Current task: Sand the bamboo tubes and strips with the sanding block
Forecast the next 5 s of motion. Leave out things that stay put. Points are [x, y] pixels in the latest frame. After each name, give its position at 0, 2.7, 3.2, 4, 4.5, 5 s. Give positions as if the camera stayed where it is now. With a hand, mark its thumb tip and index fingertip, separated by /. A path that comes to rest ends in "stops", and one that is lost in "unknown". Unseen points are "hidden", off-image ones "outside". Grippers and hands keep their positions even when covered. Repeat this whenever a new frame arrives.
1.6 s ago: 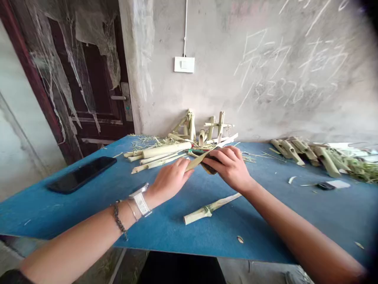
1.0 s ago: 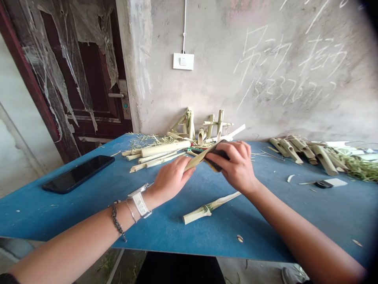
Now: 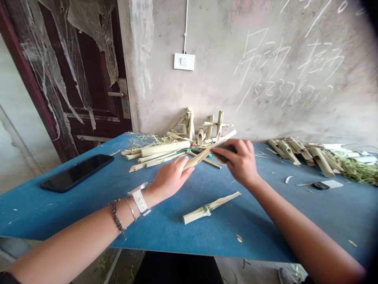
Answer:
dark sanding block: [224, 153] [208, 161] [216, 152] [220, 151] [210, 160] [212, 161]
tapered smooth bamboo piece: [207, 151] [204, 153] [201, 152] [205, 153] [201, 155] [201, 158]
right hand: [223, 152]/[211, 150] [214, 156]/[204, 152] [214, 152]/[205, 148] [218, 153]/[207, 149] [216, 157]/[204, 155] [216, 157]/[204, 155]

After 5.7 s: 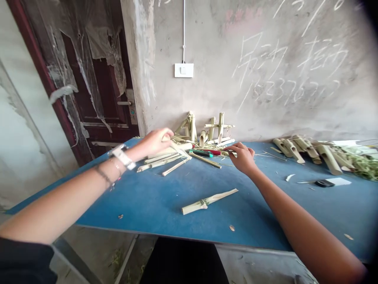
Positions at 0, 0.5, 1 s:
tapered smooth bamboo piece: [178, 149] [185, 143] [179, 140]
left hand: [173, 143]/[174, 140] [188, 120]/[188, 121] [178, 116]/[180, 120]
right hand: [231, 152]/[223, 150] [224, 157]/[217, 156] [223, 159]/[215, 158]

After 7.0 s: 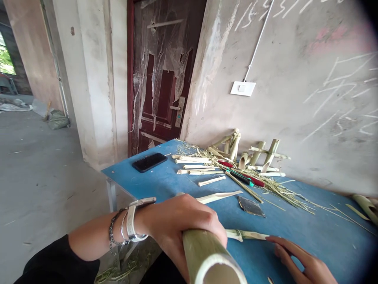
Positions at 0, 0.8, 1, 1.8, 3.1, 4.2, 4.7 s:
thick bamboo tube: [210, 259] [186, 165] [186, 163] [185, 163] [196, 186] [200, 188] [206, 193]
left hand: [208, 278]/[218, 265] [195, 173]/[191, 168] [192, 179]/[189, 174] [182, 188]/[179, 175] [182, 203]/[195, 193] [184, 205]/[192, 202] [188, 210]/[197, 211]

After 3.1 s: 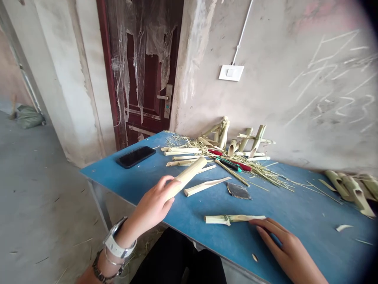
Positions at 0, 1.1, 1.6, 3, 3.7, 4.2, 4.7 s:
thick bamboo tube: [184, 178] [188, 179] [194, 184] [198, 188] stops
thin bamboo strip: [206, 169] [206, 169] [206, 169] [206, 152] [213, 180] outside [329, 275]
left hand: [169, 197]/[183, 185] [172, 198]/[180, 195] [176, 203]/[185, 204] [195, 189]/[204, 187] [200, 224]/[212, 226] [227, 245]/[238, 236] [211, 223]/[227, 222]
right hand: [256, 228]/[248, 221] [257, 227]/[247, 222] [257, 227]/[247, 222] [257, 228]/[249, 225] [258, 233]/[249, 222] outside outside

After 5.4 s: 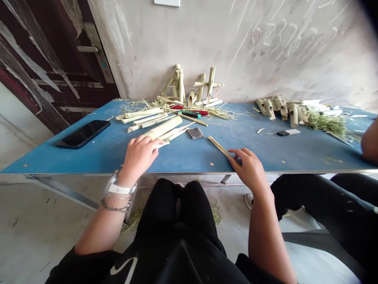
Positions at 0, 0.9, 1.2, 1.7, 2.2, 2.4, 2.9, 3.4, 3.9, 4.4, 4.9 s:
dark sanding block: [195, 133] [195, 133] [195, 133] [195, 133] [195, 133] [195, 133] [195, 133] [191, 131] [183, 113] [167, 135] [171, 133]
thick bamboo tube: [161, 130] [144, 127] stops
tapered bamboo piece with green node: [168, 140] [152, 137] stops
thin bamboo strip: [223, 151] [232, 145] [232, 145] [238, 142] [241, 140] [236, 139] [163, 146] [156, 139] [157, 128] [157, 130] [163, 131]
left hand: [156, 147]/[163, 144] [139, 145]/[137, 133] [139, 158]/[138, 143] [133, 183]/[137, 175] [135, 197]/[143, 195] [140, 198]/[149, 195] [161, 171]/[170, 175] [156, 157]/[165, 159] [160, 143]/[165, 143] [161, 143]/[163, 149] [163, 147]/[169, 146]

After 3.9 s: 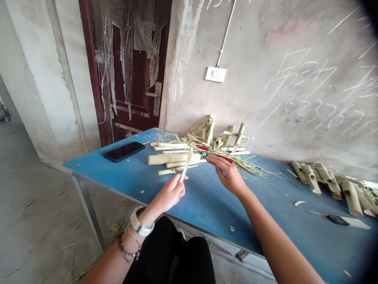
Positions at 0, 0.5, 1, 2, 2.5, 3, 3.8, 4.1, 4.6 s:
dark sanding block: [213, 159] [193, 177] [197, 176] [201, 176] [205, 173] [216, 165] [208, 170] [206, 173] [205, 179]
thin bamboo strip: [186, 166] [186, 168] [190, 170] [194, 173] [194, 176] [195, 176] [195, 177] [191, 181] [186, 178]
left hand: [185, 181]/[188, 182] [186, 183]/[186, 188] [186, 186]/[191, 187] [188, 188]/[193, 182] [188, 190]/[194, 183] [188, 191]/[195, 185] [189, 191]/[194, 185] [187, 190]/[193, 180] [186, 180]/[188, 178]
right hand: [215, 167]/[204, 161] [200, 180]/[186, 176] [201, 177]/[189, 175] [212, 176]/[198, 172] [213, 174]/[203, 171] [221, 167]/[212, 163] [211, 173]/[203, 170] [209, 174]/[202, 172] [202, 180]/[198, 180]

